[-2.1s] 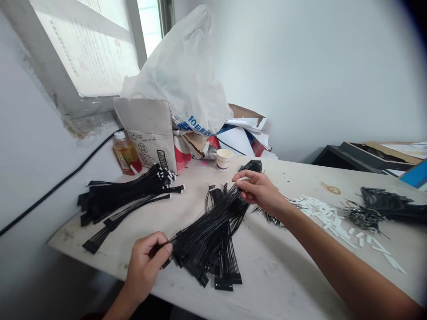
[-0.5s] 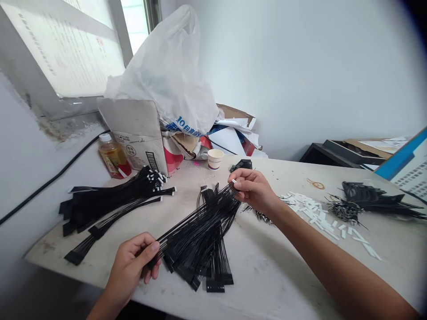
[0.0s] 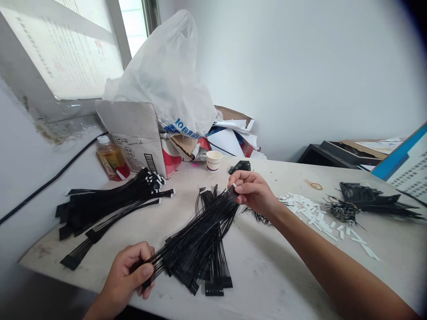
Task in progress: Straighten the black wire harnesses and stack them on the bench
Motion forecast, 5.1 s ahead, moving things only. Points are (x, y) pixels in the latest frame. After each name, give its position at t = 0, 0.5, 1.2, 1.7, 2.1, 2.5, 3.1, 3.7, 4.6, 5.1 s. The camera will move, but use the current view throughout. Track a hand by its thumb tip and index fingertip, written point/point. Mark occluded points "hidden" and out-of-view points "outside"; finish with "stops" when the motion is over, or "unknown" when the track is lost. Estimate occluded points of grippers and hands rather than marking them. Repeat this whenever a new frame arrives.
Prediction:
black wire harness: (111, 223) (111, 223) (111, 223) (113, 220) (121, 219) (129, 249) (173, 219) (185, 214) (183, 214) (187, 216)
black wire harness: (130, 205) (130, 205) (130, 205) (130, 205) (130, 205) (125, 213) (128, 210) stops
left hand: (153, 259)/(141, 272) (157, 261)/(138, 282) (164, 247)/(164, 256) (94, 225)/(97, 226) (107, 232)/(105, 234) (95, 234)/(96, 234) (163, 256)/(166, 247) (156, 245)/(159, 232) (152, 243)/(148, 245) (157, 250)/(154, 256)
right hand: (232, 190)/(230, 187) (232, 191)/(230, 189) (231, 190)/(226, 188) (185, 205)/(178, 202) (161, 207)/(156, 207) (173, 203)/(169, 208) (199, 162)/(199, 164) (215, 176)/(222, 174) (217, 180)/(222, 179) (218, 179)/(221, 177)

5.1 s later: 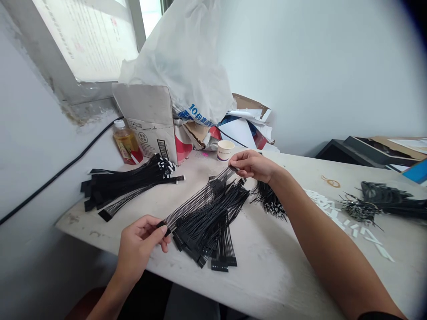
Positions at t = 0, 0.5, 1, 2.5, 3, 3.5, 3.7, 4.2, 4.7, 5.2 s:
black wire harness: (198, 197) (204, 205) (205, 205) hidden hidden hidden hidden hidden hidden hidden
black wire harness: (141, 189) (141, 189) (141, 189) (144, 194) (142, 199) (148, 209) (148, 209) (140, 200) (156, 226) (157, 209)
black wire harness: hidden hidden hidden hidden hidden hidden hidden hidden (146, 178) (152, 186)
left hand: (169, 226)/(166, 230) (169, 244)/(178, 242) (180, 228)/(175, 225) (123, 213)/(123, 216) (128, 219)/(121, 225) (139, 229)/(134, 239) (141, 230)/(137, 237) (123, 221)/(124, 220) (133, 238)/(138, 234) (135, 221)/(137, 219)
right hand: (228, 166)/(232, 165) (227, 175)/(236, 173) (234, 173)/(236, 169) (183, 178)/(180, 179) (182, 182)/(178, 179) (174, 175)/(158, 171) (174, 175)/(160, 172) (171, 168)/(165, 169) (173, 169)/(167, 165) (183, 172)/(175, 166)

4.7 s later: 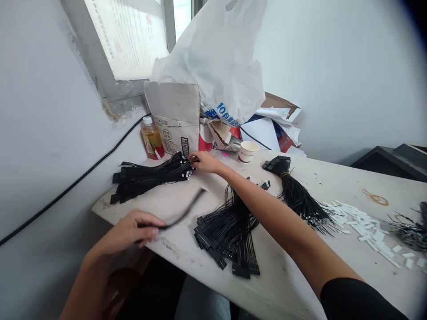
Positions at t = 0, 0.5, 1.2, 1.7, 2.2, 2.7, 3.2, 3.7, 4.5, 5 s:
black wire harness: (179, 219) (181, 203) (201, 194) (203, 192) (204, 190) (204, 190) (207, 193) stops
black wire harness: (167, 172) (173, 180) stops
left hand: (158, 227)/(162, 224) (160, 212)/(161, 210) (172, 212)/(167, 205) (176, 217)/(172, 206) (171, 203)/(169, 212) (169, 202)/(163, 214) (168, 205)/(169, 206) (167, 206)/(168, 201) (171, 212)/(166, 198) (169, 214)/(162, 203)
right hand: (193, 165)/(187, 160) (204, 168)/(196, 162) (231, 166)/(244, 176) (237, 164)/(238, 164) (241, 163)/(244, 161) (243, 164)/(245, 160) (248, 169)/(244, 160) (248, 176)/(242, 163) (250, 182)/(246, 169) (254, 180)/(251, 167)

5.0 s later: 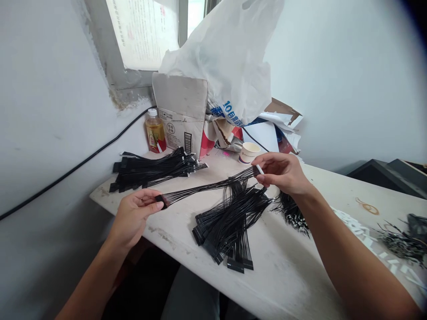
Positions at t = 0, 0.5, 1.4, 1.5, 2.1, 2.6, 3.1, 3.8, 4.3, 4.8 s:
black wire harness: (210, 187) (213, 189) (213, 189) (215, 191) (219, 205) (219, 205) (218, 206) (218, 207) (222, 205) (223, 205)
left hand: (169, 205)/(162, 194) (169, 207)/(163, 196) (172, 206)/(166, 195) (173, 208)/(167, 196) (175, 211)/(173, 202) (172, 213)/(171, 203) (172, 214)/(172, 203) (173, 213)/(173, 204) (178, 216)/(175, 205) (176, 215)/(176, 207)
right hand: (254, 178)/(252, 165) (260, 179)/(259, 164) (258, 180)/(256, 167) (259, 180)/(259, 168) (279, 195)/(284, 196) (272, 200)/(275, 190) (273, 200)/(275, 188) (270, 197)/(271, 186) (280, 198)/(280, 186) (277, 195)/(275, 183)

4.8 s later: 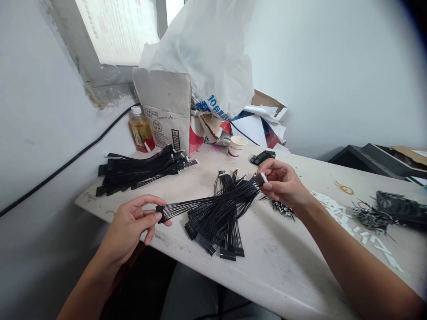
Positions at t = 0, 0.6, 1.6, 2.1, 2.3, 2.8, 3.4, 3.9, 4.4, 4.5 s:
black wire harness: (211, 199) (210, 201) (207, 199) (236, 208) (261, 222) (318, 244) (317, 240) (332, 252) (293, 214) (283, 202)
left hand: (166, 214)/(165, 206) (171, 217)/(166, 208) (174, 220)/(173, 210) (207, 258)/(209, 238) (241, 276)/(240, 263) (294, 308)/(294, 283) (309, 311)/(285, 294) (318, 212)/(306, 217) (267, 172)/(263, 173) (253, 162)/(251, 163)
right hand: (261, 185)/(259, 174) (256, 189)/(261, 182) (248, 171)/(252, 169) (262, 165)/(269, 161) (282, 169)/(292, 167) (319, 188)/(322, 189) (319, 188)/(321, 196) (309, 203)/(300, 199) (292, 226)/(283, 233) (289, 226)/(280, 230)

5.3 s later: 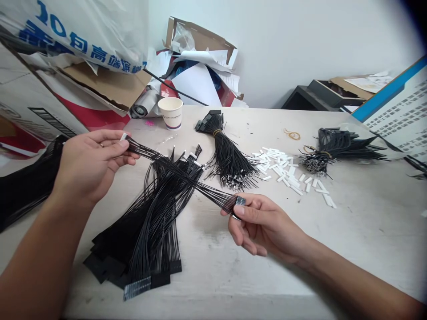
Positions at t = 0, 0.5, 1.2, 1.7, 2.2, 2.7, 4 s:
black wire harness: (183, 175) (225, 177) (222, 173) (221, 168) (219, 171) (227, 167) (222, 174)
left hand: (130, 145)/(128, 138) (157, 172)/(160, 160) (153, 171)/(151, 161) (152, 159)/(150, 167) (156, 163)/(142, 174) (156, 160)/(146, 174) (161, 169)/(162, 156)
right hand: (230, 206)/(228, 217) (278, 174)/(287, 193) (279, 173)/(289, 194) (280, 176)/(276, 182) (279, 177)/(274, 180) (280, 176)/(274, 173) (274, 181)/(272, 184)

